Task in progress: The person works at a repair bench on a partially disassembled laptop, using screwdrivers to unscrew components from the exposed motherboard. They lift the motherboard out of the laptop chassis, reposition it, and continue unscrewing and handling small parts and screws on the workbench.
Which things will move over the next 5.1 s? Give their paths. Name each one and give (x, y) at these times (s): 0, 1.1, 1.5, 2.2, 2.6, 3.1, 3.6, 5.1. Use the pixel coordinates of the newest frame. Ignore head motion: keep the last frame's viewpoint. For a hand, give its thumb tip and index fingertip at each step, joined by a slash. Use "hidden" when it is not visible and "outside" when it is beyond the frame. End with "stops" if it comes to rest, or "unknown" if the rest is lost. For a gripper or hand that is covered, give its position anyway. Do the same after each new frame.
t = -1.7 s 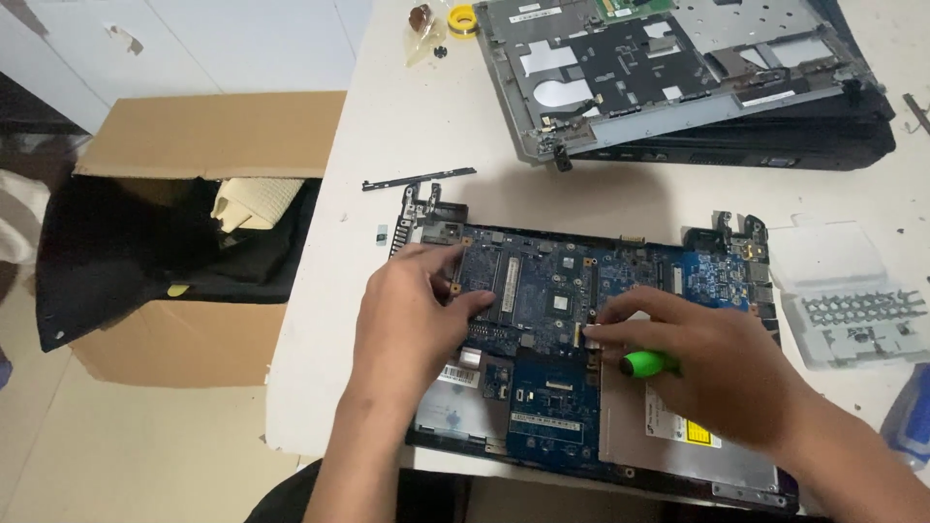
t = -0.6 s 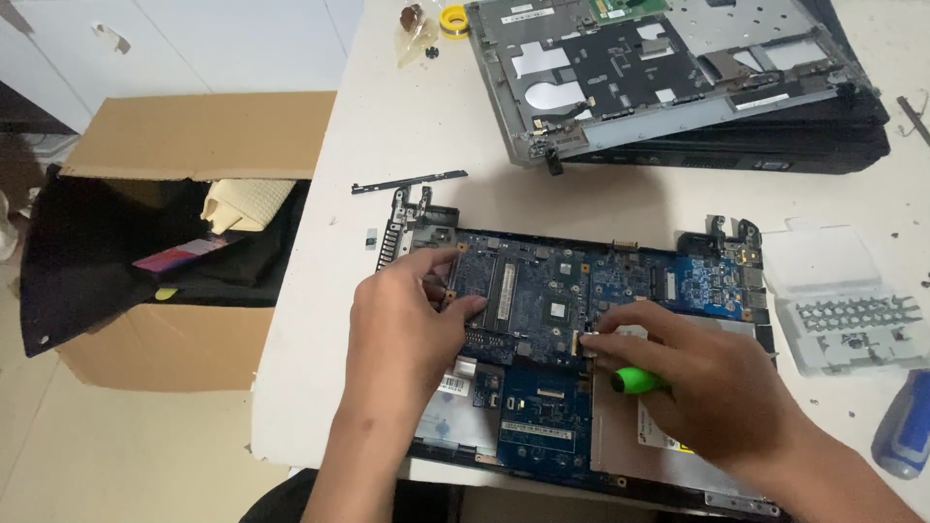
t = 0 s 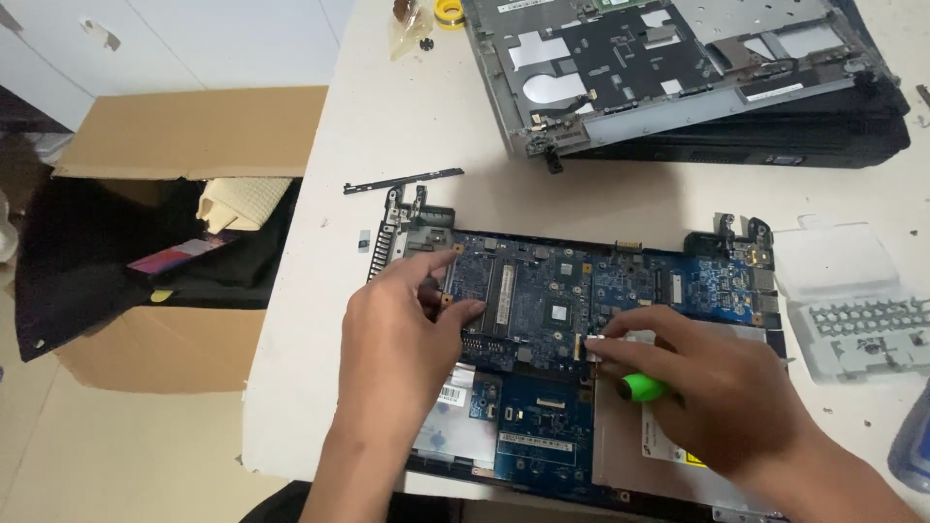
blue laptop motherboard: (520, 305) (520, 305) (526, 307) (524, 307) (532, 301) (527, 302) (528, 296) (566, 350)
green-handled screwdriver: (647, 388) (645, 400) (648, 400) (654, 398) (650, 401) (647, 394) (645, 391) (706, 353)
left hand: (477, 305)/(455, 249) (478, 306)/(452, 260) (482, 310)/(453, 271) (459, 306)/(446, 264) (462, 292)/(450, 254) (457, 298)/(450, 264) (457, 293)/(454, 288) (485, 307)/(452, 258)
right hand: (639, 365)/(594, 343) (635, 388)/(596, 345) (638, 394)/(600, 340) (639, 388)/(603, 348) (622, 392)/(595, 348) (612, 392)/(595, 337) (603, 387)/(593, 340) (632, 352)/(614, 354)

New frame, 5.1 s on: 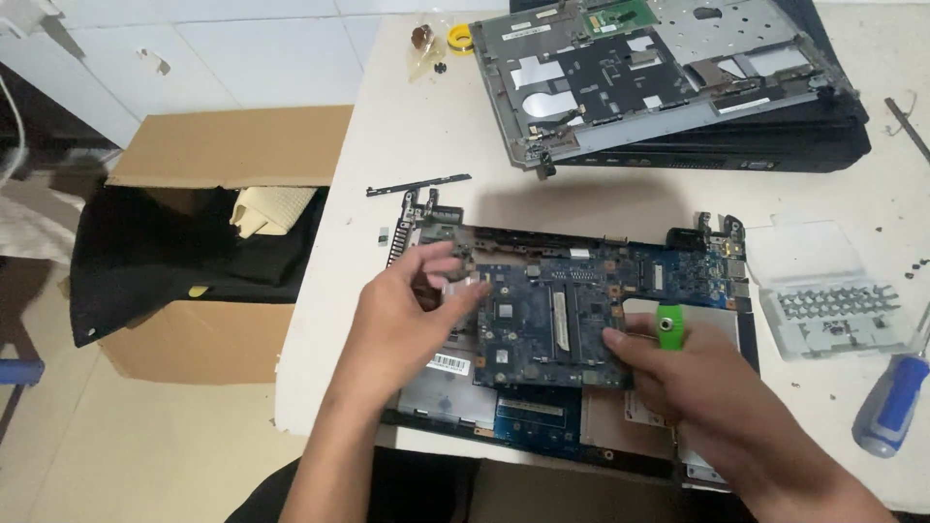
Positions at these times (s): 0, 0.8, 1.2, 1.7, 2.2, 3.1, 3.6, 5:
blue laptop motherboard: (549, 325) (557, 257) (534, 272) (522, 293) (523, 289) stops
green-handled screwdriver: (670, 328) (673, 297) (642, 332) (621, 319) (619, 309) (621, 302) (613, 293) (636, 318)
left hand: (478, 284)/(453, 247) (474, 238)/(455, 198) (452, 271)/(434, 228) (456, 311)/(443, 266) (458, 314)/(449, 265) (446, 317)/(455, 277) (486, 313)/(504, 262) (567, 336)/(566, 294)
right hand: (607, 329)/(593, 332) (622, 295)/(619, 291) (616, 333)/(592, 264) (584, 338)/(571, 283) (576, 349)/(574, 265) (575, 339)/(579, 262) (570, 337)/(583, 253) (600, 344)/(589, 278)

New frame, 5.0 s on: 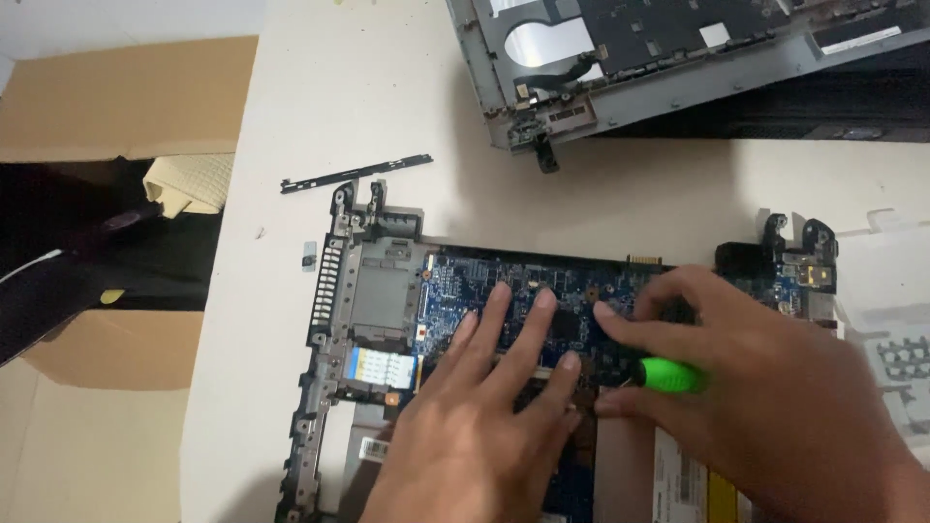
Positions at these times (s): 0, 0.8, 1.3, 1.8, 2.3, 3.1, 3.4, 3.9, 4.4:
green-handled screwdriver: (671, 376) (616, 384) outside outside outside outside outside outside (917, 489)
left hand: (578, 425)/(576, 361) (583, 391)/(605, 309) (622, 389)/(611, 323) (631, 341)/(602, 309) (600, 303)/(562, 305) (562, 362)/(567, 310) (566, 359)/(565, 304) (722, 345)/(727, 302) (771, 434)/(757, 379)
right hand: (619, 407)/(606, 313) (620, 409)/(609, 327) outside outside outside outside outside outside (744, 359)/(766, 358)

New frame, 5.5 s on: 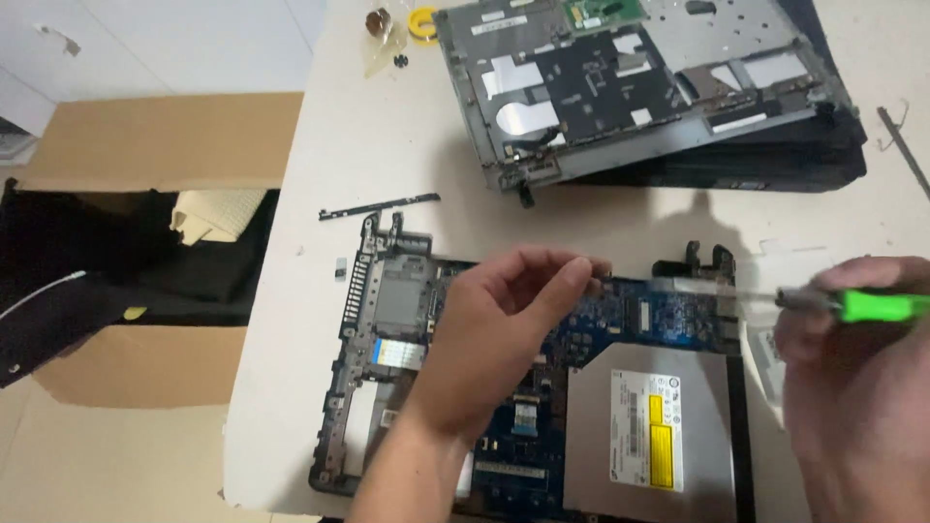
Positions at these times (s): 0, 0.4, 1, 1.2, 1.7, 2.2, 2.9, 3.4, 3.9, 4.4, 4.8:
green-handled screwdriver: (836, 304) (777, 306) (763, 315) (756, 313) (756, 308) (760, 307) (811, 273) (708, 284) (692, 295) (690, 300) (683, 303)
tiny screw: hidden (595, 262) (585, 262) (581, 260) (583, 257) (588, 259) (635, 244) (569, 333) (557, 338) hidden hidden
left hand: (586, 280)/(597, 268) (588, 267)/(605, 262) (590, 269)/(602, 261) (580, 266)/(593, 256) (586, 268)/(593, 251) (589, 271)/(595, 248) (507, 279)/(501, 249) (516, 333)/(509, 280) stops
right hand: (891, 271)/(849, 283) (896, 250)/(788, 286) (827, 259)/(764, 301) (817, 262)/(753, 294) (832, 265)/(750, 286) (840, 260)/(756, 287) (835, 272)/(811, 257) (676, 272)/(656, 291) (663, 292)/(644, 302) (645, 305)/(631, 311) (633, 317)/(627, 312)

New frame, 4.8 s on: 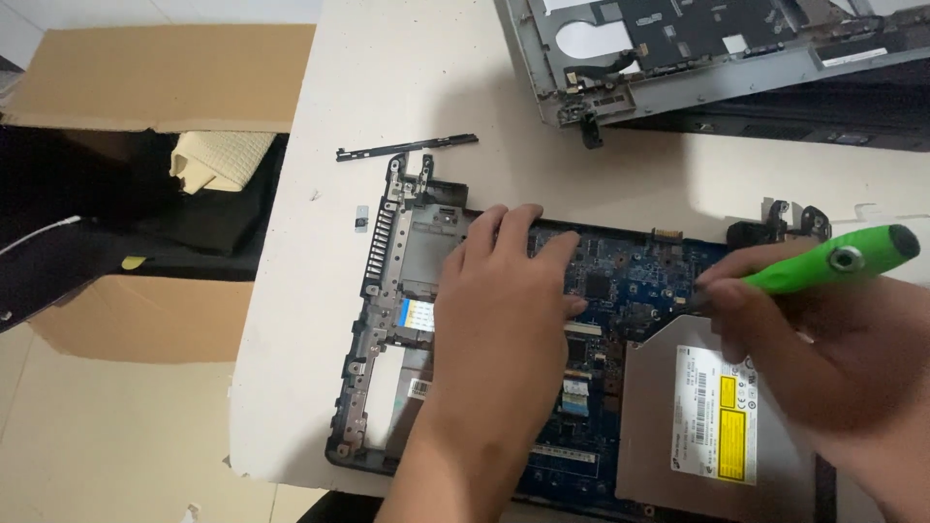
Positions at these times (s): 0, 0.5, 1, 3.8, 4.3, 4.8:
green-handled screwdriver: (796, 272) (715, 293) (693, 275) hidden outside outside
left hand: (567, 299)/(568, 236) (575, 304)/(572, 234) (889, 388)/(885, 264) (559, 358)/(586, 282) (565, 361)/(579, 281) (682, 294)/(730, 214)
right hand: (725, 286)/(713, 280) (653, 336)/(673, 295) (677, 296)/(712, 306) unknown

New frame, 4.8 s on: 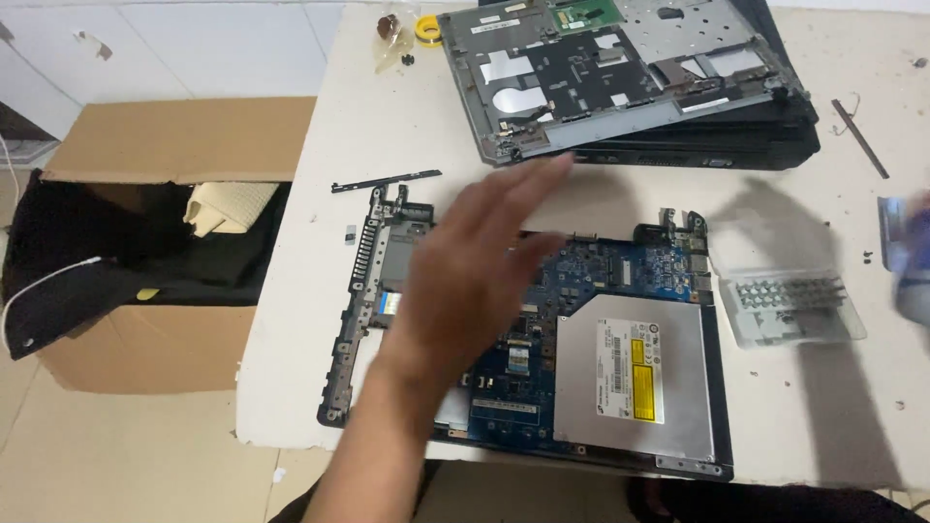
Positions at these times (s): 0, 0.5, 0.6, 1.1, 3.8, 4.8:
blue-handled screwdriver: (915, 269) (521, 201) (526, 201) (567, 182) hidden (586, 286)
left hand: (558, 246)/(566, 184) (562, 216)/(543, 166) (549, 209)/(525, 152) (585, 223)/(564, 155) (836, 218)/(835, 203) (541, 342)/(543, 269)
right hand: (914, 225)/(905, 189) (589, 260)/(577, 223) (566, 280)/(565, 241) (573, 240)/(568, 236) unknown

